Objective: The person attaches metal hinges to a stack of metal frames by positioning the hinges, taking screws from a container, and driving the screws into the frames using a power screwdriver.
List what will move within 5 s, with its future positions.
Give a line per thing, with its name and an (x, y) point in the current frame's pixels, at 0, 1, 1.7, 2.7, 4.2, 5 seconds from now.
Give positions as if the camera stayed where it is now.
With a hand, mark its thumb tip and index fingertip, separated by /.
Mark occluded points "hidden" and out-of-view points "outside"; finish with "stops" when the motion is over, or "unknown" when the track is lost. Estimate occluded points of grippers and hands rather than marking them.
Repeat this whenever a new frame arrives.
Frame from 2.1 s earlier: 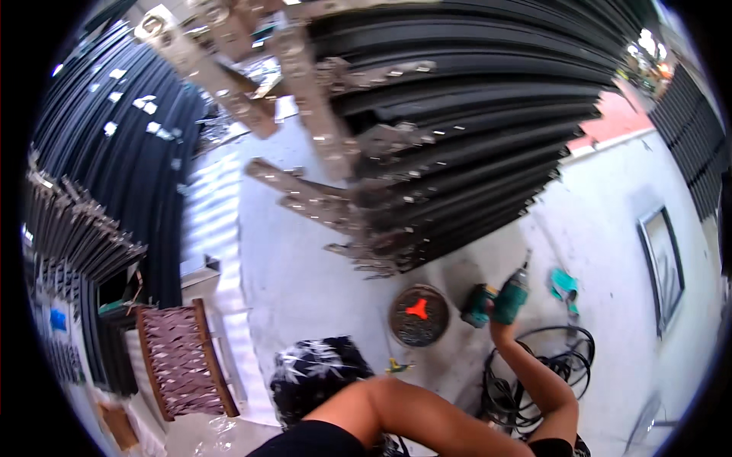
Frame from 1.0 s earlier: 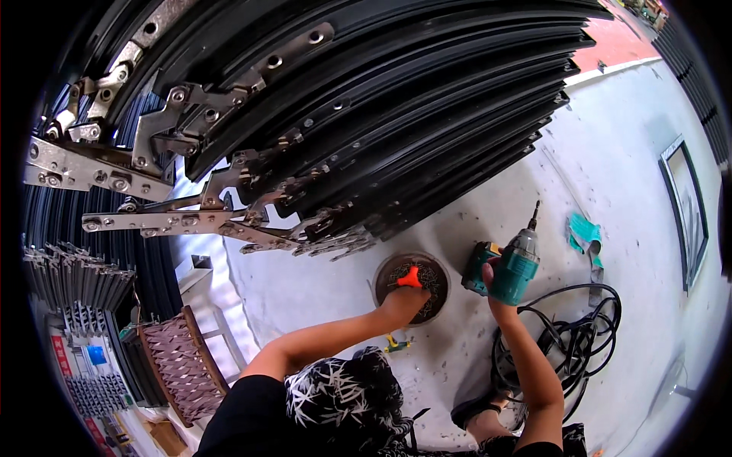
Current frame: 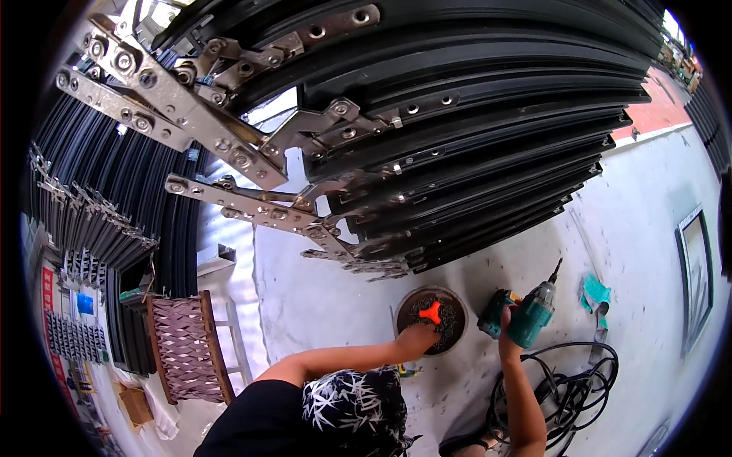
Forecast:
teal cordless power screwdriver: (528, 318) hidden (530, 312) (491, 378) (519, 306) (529, 301)
folding metal hinge: (269, 224) (269, 224) (269, 224) (269, 224) (269, 224) (287, 206)
small metal screw: hidden hidden hidden (416, 307) (466, 163) hidden
left hand: (426, 343)/(432, 341) (442, 340)/(444, 340) (449, 336)/(451, 338) (404, 302)/(411, 300) (253, 245)/(270, 253) (317, 200)/(319, 188)

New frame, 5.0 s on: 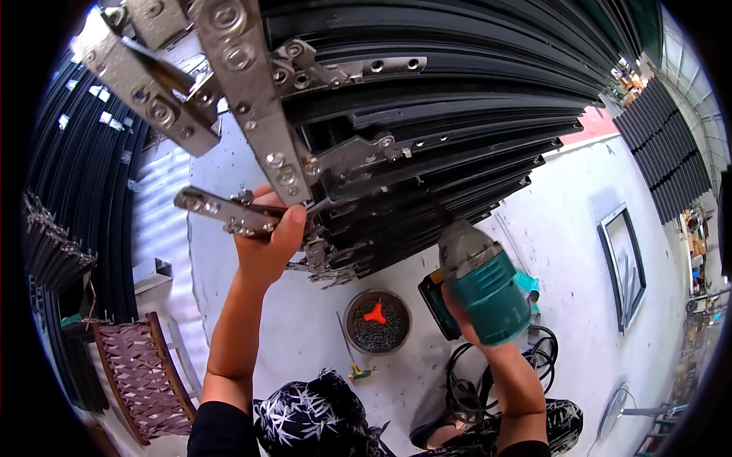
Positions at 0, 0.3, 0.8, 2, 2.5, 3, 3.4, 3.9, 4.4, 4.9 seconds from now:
teal cordless power screwdriver: (483, 291) (479, 298) (474, 297) (487, 295) (476, 335) (460, 344) (449, 352) (446, 348) (472, 327) (437, 290)
folding metal hinge: (272, 219) (270, 223) (267, 227) (269, 231) (269, 231) (269, 231) (269, 231) (269, 231) (269, 231) (259, 193)
small metal screw: hidden hidden hidden hidden hidden hidden (323, 322) (328, 319) (366, 207) (362, 157)
left hand: (297, 213)/(297, 201) (297, 215)/(294, 215) (294, 218)/(293, 219) (306, 329)/(314, 312) (338, 300)/(357, 286) (339, 314)/(345, 309) (310, 313)/(317, 308) (321, 316)/(326, 310) (210, 268)/(237, 260) (272, 170)/(238, 136)
right hand: (444, 293)/(446, 273) (445, 303)/(442, 277) (442, 290)/(439, 266) (437, 308)/(437, 286) (426, 362)/(422, 343) (409, 370)/(402, 351) (413, 370)/(403, 353) (406, 367)/(398, 353) (412, 343)/(402, 328) (403, 302)/(400, 287)

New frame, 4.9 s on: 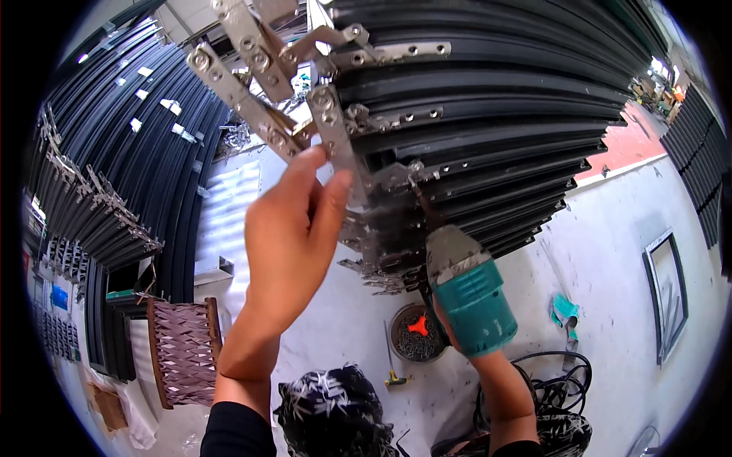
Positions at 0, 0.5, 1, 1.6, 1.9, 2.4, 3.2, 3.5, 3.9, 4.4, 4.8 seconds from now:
teal cordless power screwdriver: (469, 295) (450, 322) (438, 318) (415, 331) (417, 333) (419, 337) (418, 322) (422, 318) (420, 323) (422, 319) (426, 306)
folding metal hinge: (332, 198) (328, 161) (322, 155) (311, 186) (309, 190) (313, 197) (313, 189) (314, 181) (313, 185) (311, 184) (315, 161)
left hand: (346, 180)/(323, 157) (351, 158)/(345, 165) (361, 143)/(341, 154) (354, 165)/(338, 174) (344, 169)/(334, 182) (348, 172)/(335, 190) (346, 174)/(334, 188) (351, 168)/(336, 183) (351, 166)/(338, 182) (349, 169)/(336, 183) (356, 155)/(336, 174)
right hand: (439, 304)/(437, 289) (426, 322)/(421, 303) (415, 325)/(413, 297) (420, 329)/(430, 304) unknown

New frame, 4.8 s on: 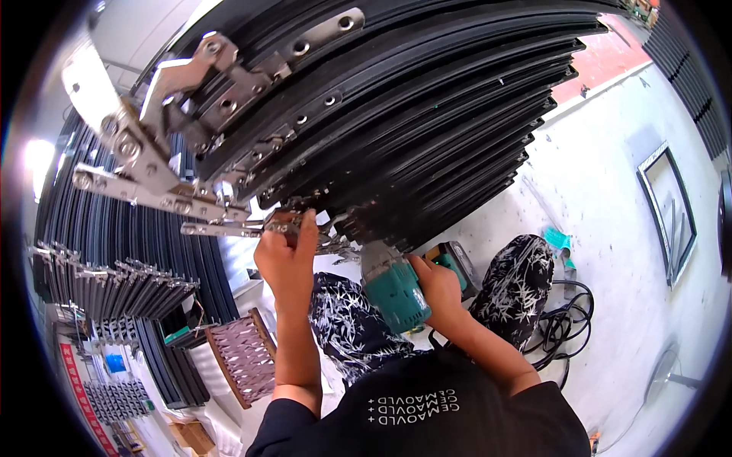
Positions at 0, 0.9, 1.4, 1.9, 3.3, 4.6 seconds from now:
teal cordless power screwdriver: (396, 289) (410, 282) (464, 313) (475, 315) (471, 315) (430, 263)
small metal screw: hidden hidden hidden hidden (387, 281) (396, 202)
left hand: (309, 215)/(302, 229) (363, 307)/(361, 283) (359, 286)/(367, 267) (362, 277)/(370, 261) (373, 268)/(382, 265) (448, 303)/(468, 281)
right hand: (404, 285)/(407, 262) (396, 294)/(397, 271) (436, 331)/(431, 315) (455, 336)/(443, 321) (452, 326)/(435, 315) (432, 284)/(435, 270)

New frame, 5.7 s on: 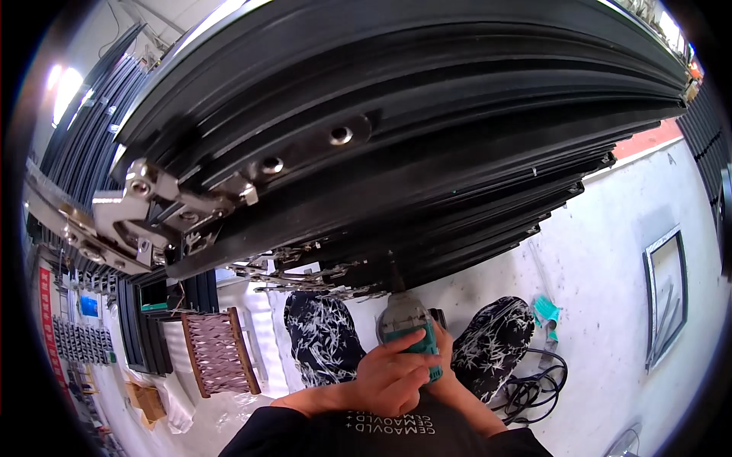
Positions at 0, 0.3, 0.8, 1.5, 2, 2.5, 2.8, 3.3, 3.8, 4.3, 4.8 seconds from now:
teal cordless power screwdriver: (409, 328) (412, 327) (431, 316) (431, 391) (429, 392) (431, 384) (421, 368) (401, 331) (377, 319) (375, 309) (415, 322)
small metal screw: hidden hidden hidden hidden (335, 347) (337, 342) (357, 266) hidden hidden hidden hidden
left hand: (411, 374)/(423, 369) (418, 371)/(416, 373) (373, 310)/(386, 303) (327, 328)/(338, 320) (324, 340)/(330, 337) (328, 335)/(335, 334) (327, 331)/(325, 298) (392, 378)/(370, 338) (398, 375)/(393, 364) (400, 367)/(396, 359) (204, 282)/(218, 279)
right hand: (406, 339)/(409, 328) (406, 334)/(411, 324) (403, 322)/(406, 304) (399, 392)/(392, 377) (401, 405)/(386, 374) (412, 389)/(388, 368) (391, 365)/(391, 336) (398, 321)/(391, 298) (381, 338)/(384, 322) (378, 335)/(382, 315) (397, 326)/(395, 304)

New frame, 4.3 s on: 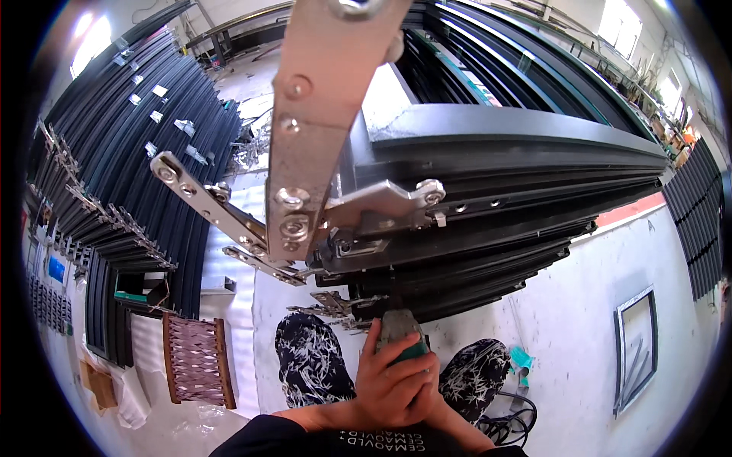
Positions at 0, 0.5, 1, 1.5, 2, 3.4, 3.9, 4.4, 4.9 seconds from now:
teal cordless power screwdriver: (403, 336) (428, 352) (428, 348) (418, 355) (418, 351) (479, 392) (503, 394) (484, 393) (479, 385)
folding metal hinge: (334, 304) (334, 304) (334, 304) (334, 304) (334, 304) (403, 292) stops
left hand: (430, 383)/(428, 376) (227, 287)/(241, 288) (332, 157)/(344, 160) (326, 160)/(337, 163) (325, 156)/(336, 159) (420, 323)/(429, 300) (395, 355)/(402, 346) (383, 376)/(385, 369) (395, 351)/(395, 352)
right hand: (395, 361)/(399, 344) (411, 354)/(411, 335) (408, 350)/(408, 333) (423, 346)/(412, 332) (407, 343)/(412, 325) (432, 380)/(445, 367) (472, 375)/(474, 367) (457, 382)/(464, 372) (457, 376)/(465, 367)

